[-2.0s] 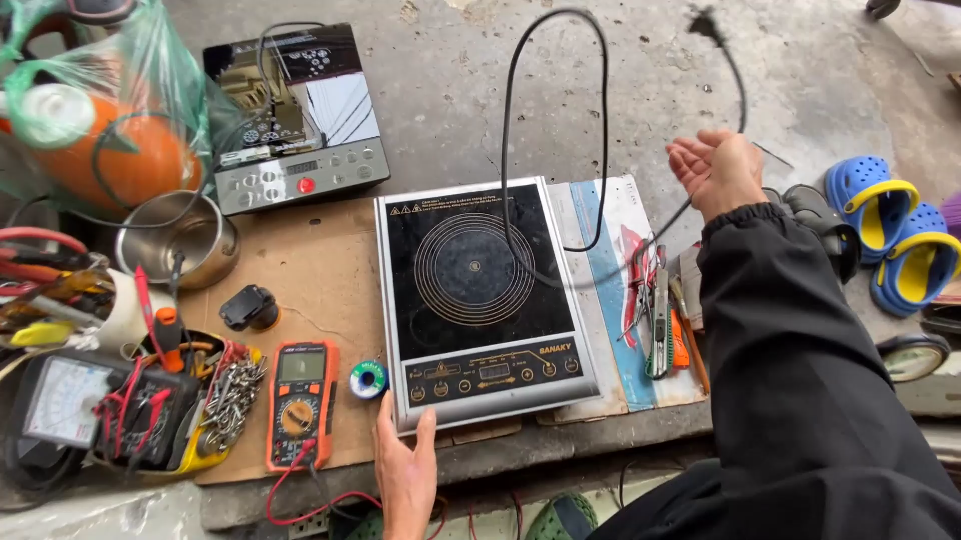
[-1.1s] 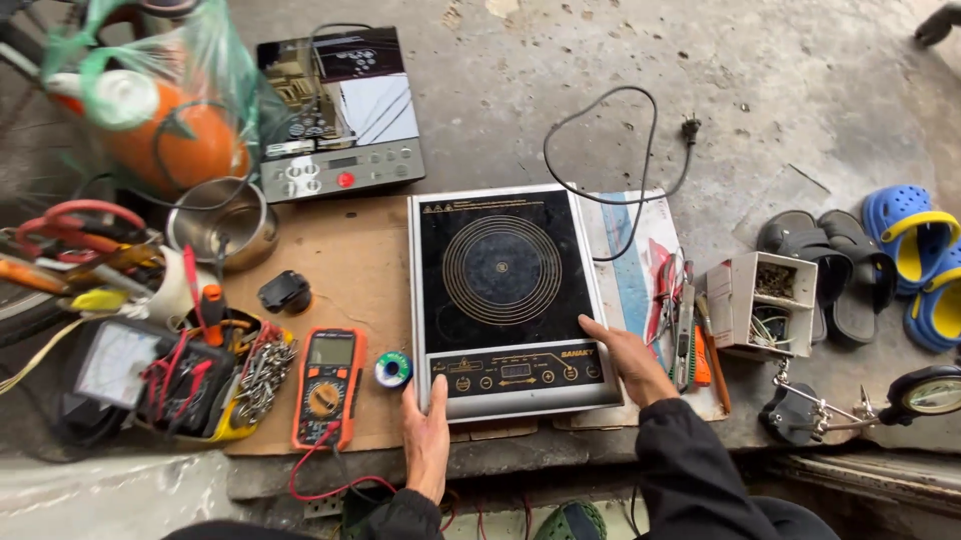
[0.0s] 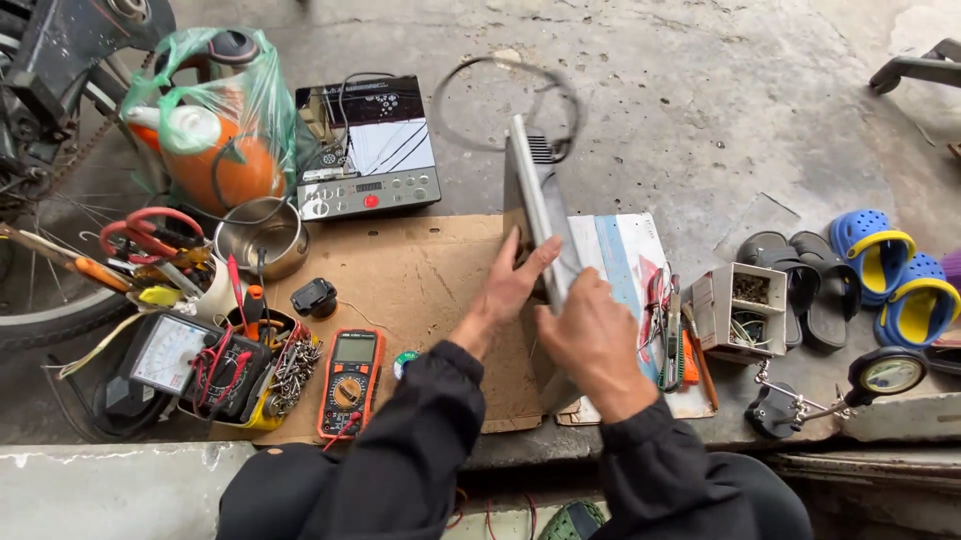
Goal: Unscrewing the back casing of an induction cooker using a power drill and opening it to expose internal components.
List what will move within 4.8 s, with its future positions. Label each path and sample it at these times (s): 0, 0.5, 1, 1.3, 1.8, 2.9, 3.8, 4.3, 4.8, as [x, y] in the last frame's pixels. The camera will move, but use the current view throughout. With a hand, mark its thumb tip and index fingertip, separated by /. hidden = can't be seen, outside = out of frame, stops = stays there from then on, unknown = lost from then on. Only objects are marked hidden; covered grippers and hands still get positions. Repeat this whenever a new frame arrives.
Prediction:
black and silver induction cooker: [541, 262] [484, 298] [496, 316] [520, 316] [521, 326] stops
black power cord with plug: [503, 67] [503, 67] [503, 67] [503, 67] [503, 67] [411, 182] [413, 209] [392, 239] [377, 265]
left hand: [562, 244]/[513, 225] [473, 273]/[441, 267] [459, 301]/[451, 286] [463, 297]/[462, 305] [468, 320]/[432, 319] [488, 185]/[482, 203] [539, 248]/[524, 207] [479, 302]/[476, 291] [461, 304]/[467, 279]
right hand: [537, 313]/[578, 299] [526, 321]/[551, 318] [593, 337]/[570, 353] [593, 328]/[596, 341] [594, 330]/[594, 349] [506, 351]/[523, 318] [519, 358]/[528, 317] [507, 349]/[523, 317] [506, 352]/[523, 320]

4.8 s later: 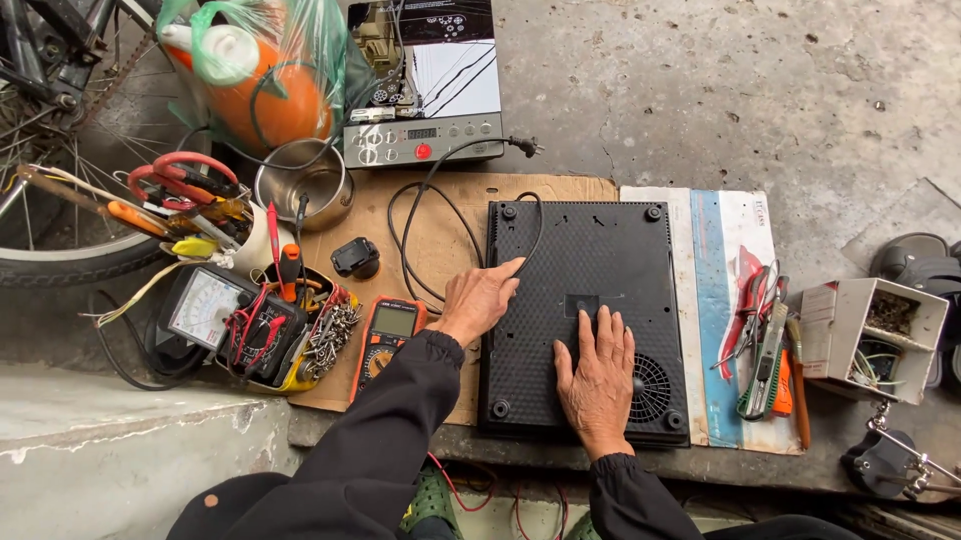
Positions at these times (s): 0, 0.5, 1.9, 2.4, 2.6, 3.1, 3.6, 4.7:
black power cord with plug: [420, 233] [418, 220] [404, 247] stops
left hand: [513, 281]/[523, 253] [505, 289]/[474, 297] [468, 338]/[464, 306] [489, 405]/[479, 392] [490, 404]/[485, 387] [504, 410]/[486, 387] [506, 411]/[487, 390] [511, 405]/[485, 389]
right hand: [559, 346]/[584, 313] [559, 348]/[584, 313] [684, 329]/[690, 316] [670, 411]/[684, 398] [661, 415]/[681, 399] [664, 412]/[688, 394] [659, 413]/[689, 393] outside/[946, 409]

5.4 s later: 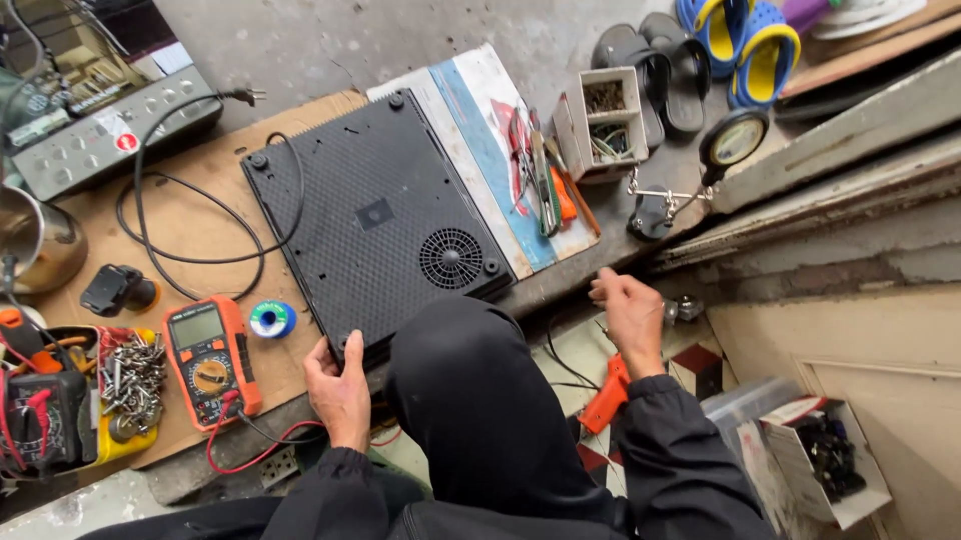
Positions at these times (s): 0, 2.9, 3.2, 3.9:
yellow and black cordless drill: hidden hidden [545, 187] [523, 111]
left hand: [350, 338]/[325, 341] [352, 338]/[337, 332] [342, 331]/[317, 317] [311, 237]/[283, 218]

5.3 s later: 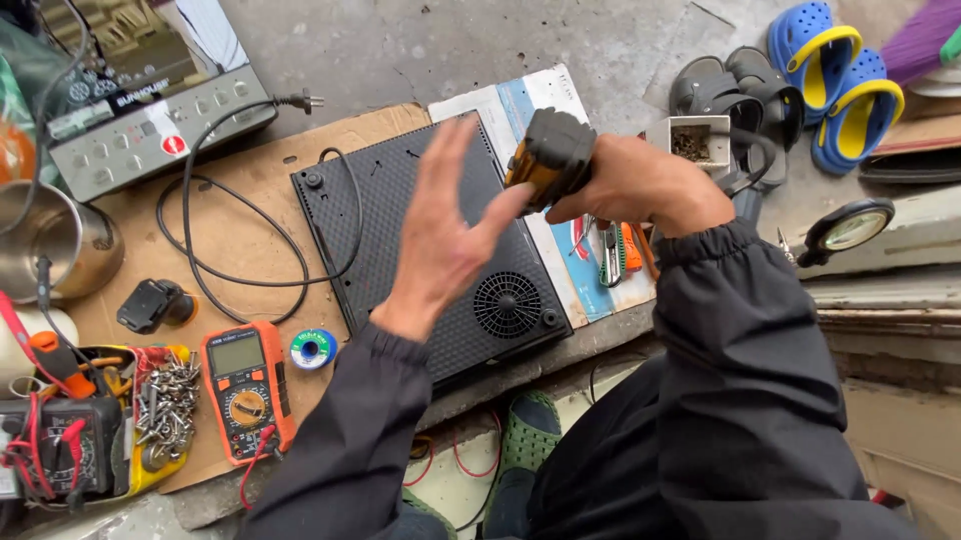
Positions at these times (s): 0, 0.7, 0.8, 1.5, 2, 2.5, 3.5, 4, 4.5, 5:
yellow and black cordless drill: [578, 165] [566, 174] [566, 174] [557, 170] [564, 168] [567, 166] [569, 168] [572, 171] [600, 188] [397, 265]
left hand: [528, 195]/[469, 114] [594, 159]/[571, 141] [595, 158]/[572, 141] [595, 157]/[568, 139] [605, 154]/[578, 137] [609, 152]/[583, 134] [610, 155]/[580, 112] [620, 164]/[583, 112] [559, 187]/[526, 103] [365, 326]/[355, 310]
right hand: [536, 219]/[564, 193] [553, 219]/[567, 180] [562, 224]/[571, 191] [554, 203]/[570, 178] [574, 216]/[567, 180] [577, 215]/[579, 195] [581, 214]/[581, 195] [577, 223]/[583, 194] [591, 254]/[592, 220] [389, 335]/[411, 309]

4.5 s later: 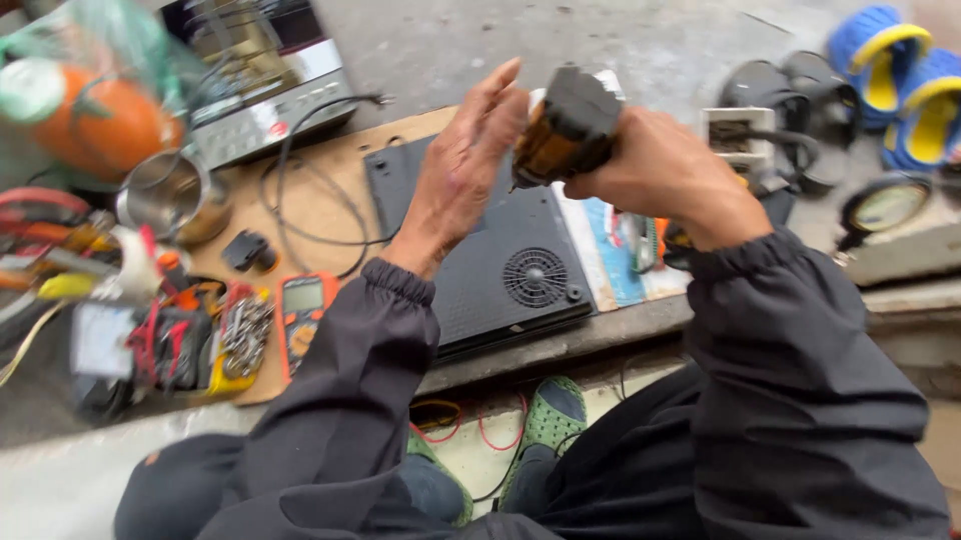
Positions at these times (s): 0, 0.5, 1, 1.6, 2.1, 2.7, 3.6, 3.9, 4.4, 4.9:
yellow and black cordless drill: [586, 138] [418, 198] [395, 202] [375, 197] [371, 199] [374, 197] [373, 197] [393, 209] [417, 293] [426, 309]
left hand: [518, 101]/[518, 62] [403, 286]/[398, 276] [415, 290]/[398, 269] [423, 297]/[397, 283] [425, 295]/[400, 283] [426, 296]/[401, 283] [424, 294]/[399, 282] [400, 322]/[399, 305] [416, 336]/[400, 313] [406, 336]/[406, 344]
right hand: [575, 194]/[583, 171] [406, 255]/[427, 240] [391, 250]/[416, 231] [373, 249]/[394, 229] [370, 249]/[395, 236] [374, 250]/[397, 235] [366, 252]/[391, 235] [388, 270]/[386, 230] [408, 360]/[408, 302] [419, 368]/[413, 311]

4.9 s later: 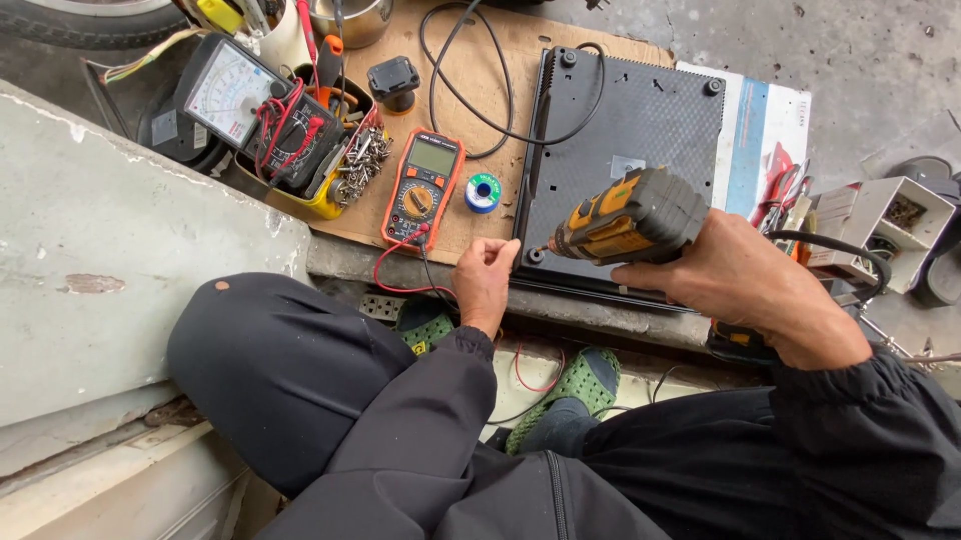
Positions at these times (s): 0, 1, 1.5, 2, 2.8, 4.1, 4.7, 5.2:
yellow and black cordless drill: [646, 225] [599, 232] [600, 229] [592, 231] [594, 234] [651, 244] [872, 269] [885, 307]
left hand: [516, 244]/[508, 252] [476, 226]/[473, 218] [489, 260]/[483, 241] [527, 263]/[516, 231] [538, 264]/[527, 235] [541, 257]/[538, 241] [474, 227]/[474, 236] [511, 222]/[492, 207]
right hand: [617, 278]/[612, 222] [567, 275]/[591, 247] [563, 276]/[584, 237] [567, 278]/[586, 237] [569, 280]/[591, 243] [608, 296]/[605, 245] [810, 309]/[816, 259] [829, 339]/[828, 298]

